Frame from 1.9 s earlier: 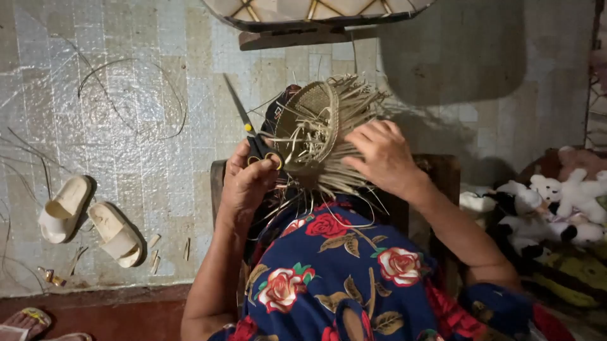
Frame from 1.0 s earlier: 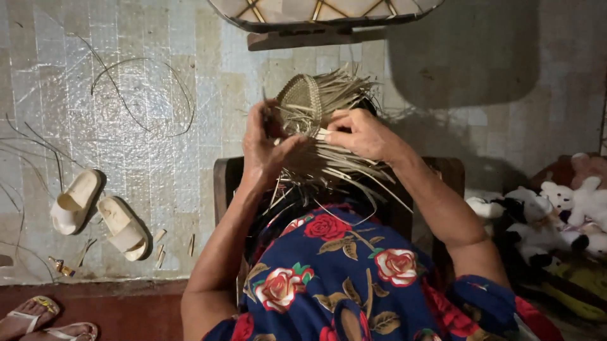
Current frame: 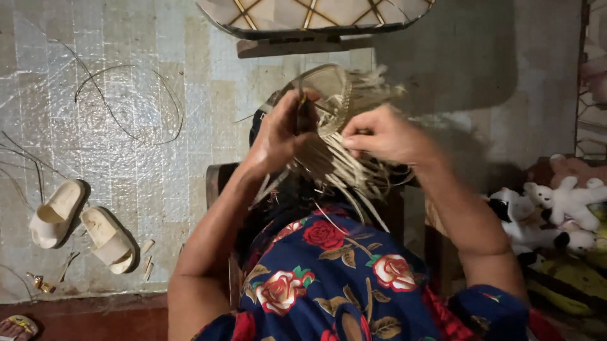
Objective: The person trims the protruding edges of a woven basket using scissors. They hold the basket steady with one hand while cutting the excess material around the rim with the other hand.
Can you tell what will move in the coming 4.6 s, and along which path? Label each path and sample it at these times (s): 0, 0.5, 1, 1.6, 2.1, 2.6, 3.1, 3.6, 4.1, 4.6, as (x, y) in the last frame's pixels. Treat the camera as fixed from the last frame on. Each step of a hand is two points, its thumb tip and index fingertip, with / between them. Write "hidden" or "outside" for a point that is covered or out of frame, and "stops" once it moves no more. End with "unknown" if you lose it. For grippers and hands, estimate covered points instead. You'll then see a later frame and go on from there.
black and yellow scissors: (303, 102) (275, 101) (264, 106) (278, 99) (258, 94) (236, 132) (212, 143) (247, 143) (267, 127) (269, 127)
woven straw basket: (330, 123) (312, 125) (312, 130) (319, 127) (317, 123) (313, 123) (308, 128) (319, 126) (321, 125) (316, 123)
left hand: (317, 140)/(317, 97) (301, 144)/(298, 104) (292, 147)/(285, 110) (305, 140)/(298, 102) (283, 121)/(267, 86) (244, 163)/(257, 130) (224, 168)/(235, 138) (265, 175)/(263, 141) (295, 137)/(274, 115) (296, 137)/(275, 117)
right hand: (344, 148)/(344, 149) (323, 144)/(322, 139) (317, 136)/(314, 138) (331, 133)/(331, 133) (324, 132)/(322, 133) (319, 131)/(319, 133) (315, 135)/(300, 115) (344, 124)/(342, 121) (338, 142)/(340, 137) (317, 134)/(319, 133)

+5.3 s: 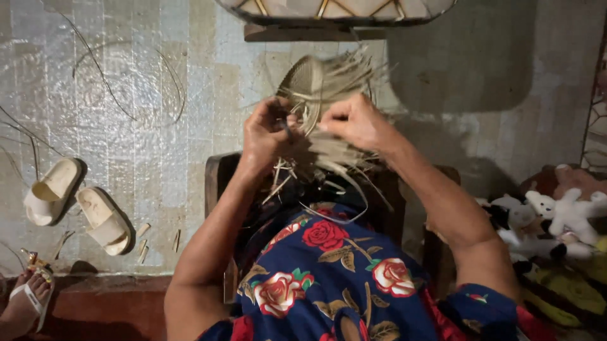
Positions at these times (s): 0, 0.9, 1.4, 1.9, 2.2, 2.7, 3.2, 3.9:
black and yellow scissors: (282, 116) (289, 179) (303, 177) (301, 176) (295, 172) (299, 178) (297, 176) (297, 173)
woven straw basket: (322, 116) (307, 125) (312, 124) (311, 123) (308, 120) stops
left hand: (300, 125)/(286, 106) (303, 207)/(302, 197) (304, 208)/(317, 198) (298, 204)/(309, 196) (290, 198)/(302, 192) (297, 205)/(305, 198) (288, 202)/(304, 197) (288, 197)/(304, 193)
right hand: (321, 130)/(321, 129) (315, 129)/(312, 129) (316, 130)/(318, 129) (317, 136)/(319, 135) (316, 134)/(318, 134) (319, 137)/(320, 135) (318, 138)/(319, 138) (317, 142)/(318, 142)

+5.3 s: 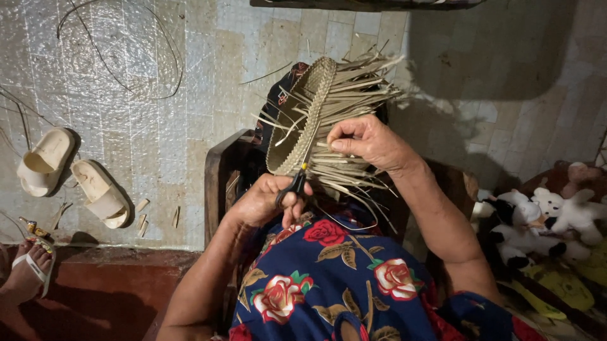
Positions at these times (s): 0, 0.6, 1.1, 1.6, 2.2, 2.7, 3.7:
black and yellow scissors: (303, 170) (275, 146) (276, 156) (282, 153) (286, 148) (281, 176) (309, 182)
woven straw basket: (321, 121) (329, 131) (333, 124) (333, 126) (327, 128) stops
left hand: (298, 201)/(309, 199) (288, 165)/(281, 150) (298, 182)/(291, 162) (301, 173)/(290, 155) (300, 167)/(291, 149) (298, 204)/(296, 186) (304, 214)/(315, 208)
right hand: (328, 147)/(329, 147) (351, 93)/(349, 93) unknown

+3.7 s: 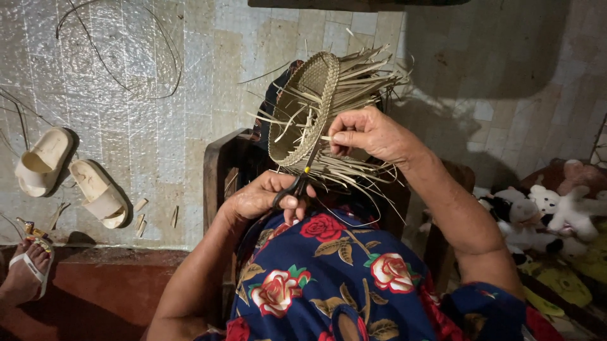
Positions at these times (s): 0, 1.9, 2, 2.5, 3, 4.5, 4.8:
black and yellow scissors: (305, 172) (267, 121) (270, 121) (286, 128) (302, 139) (285, 178) (305, 185)
left hand: (300, 204)/(312, 199) (289, 145)/(278, 125) (292, 147)/(280, 126) (301, 152)/(293, 135) (308, 159)/(304, 140) (305, 204)/(302, 193) (306, 221)/(300, 216)
right hand: (330, 139)/(329, 142) (336, 70)/(332, 66) (331, 97)/(326, 96) (333, 138)/(340, 134) (334, 145)/(336, 144) (330, 143)/(327, 138) (334, 140)/(331, 137)

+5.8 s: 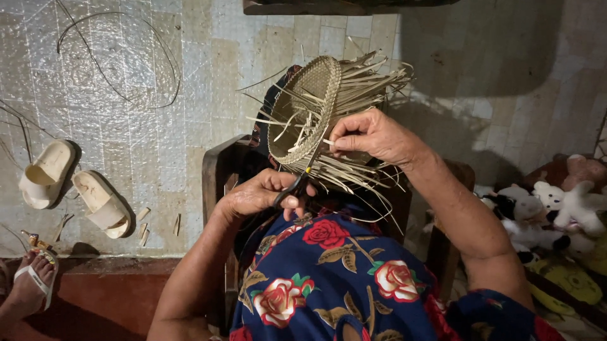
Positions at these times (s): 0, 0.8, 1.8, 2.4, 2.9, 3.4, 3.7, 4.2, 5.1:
black and yellow scissors: (307, 172) (284, 168) (277, 133) (294, 143) (294, 149) (298, 188) (301, 185) (304, 173) (302, 164)
left hand: (299, 205)/(308, 201) (285, 198)/(290, 189) (300, 157)/(289, 135) (313, 167)/(303, 149) (305, 170)/(298, 150) (302, 223)/(311, 213) (301, 219)/(312, 214) (300, 205)/(315, 197) (295, 194)/(308, 190)
right hand: (331, 147)/(331, 149) (331, 146)/(329, 148) (332, 127)/(327, 123) (339, 154)/(347, 149) (330, 151)/(333, 154) (320, 135)/(318, 137) (322, 135)/(321, 136) (325, 137)/(326, 138) (322, 133)/(323, 133)

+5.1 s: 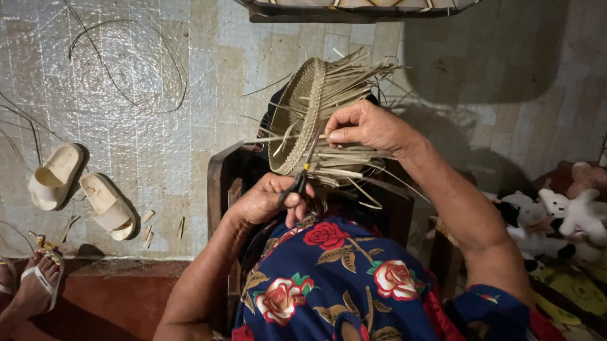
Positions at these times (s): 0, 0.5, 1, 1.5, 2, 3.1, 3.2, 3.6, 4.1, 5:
black and yellow scissors: (305, 170) (286, 145) (281, 142) (292, 156) (306, 162) (311, 190) (312, 188) (313, 179) (316, 174) (272, 148)
woven straw basket: (319, 120) (320, 120) (329, 120) (324, 133) (324, 136) (321, 130) (321, 130) (322, 128) (323, 125) (327, 130)
left hand: (298, 199)/(311, 195) (294, 166)/(286, 145) (291, 160)/(289, 149) (306, 177)/(298, 160) (307, 184)/(306, 163) (313, 222)/(324, 217) (314, 219)/(326, 213) (308, 210)/(320, 203) (308, 203)/(323, 197) (291, 173)/(282, 153)
right hand: (326, 139)/(326, 139) (328, 130)/(326, 127) (338, 63)/(338, 67) (333, 153)/(340, 148) (333, 156)/(341, 156) (330, 145)/(331, 146) (330, 146)/(332, 146) (332, 146)/(333, 146) (332, 145)/(334, 145) (358, 10)/outside

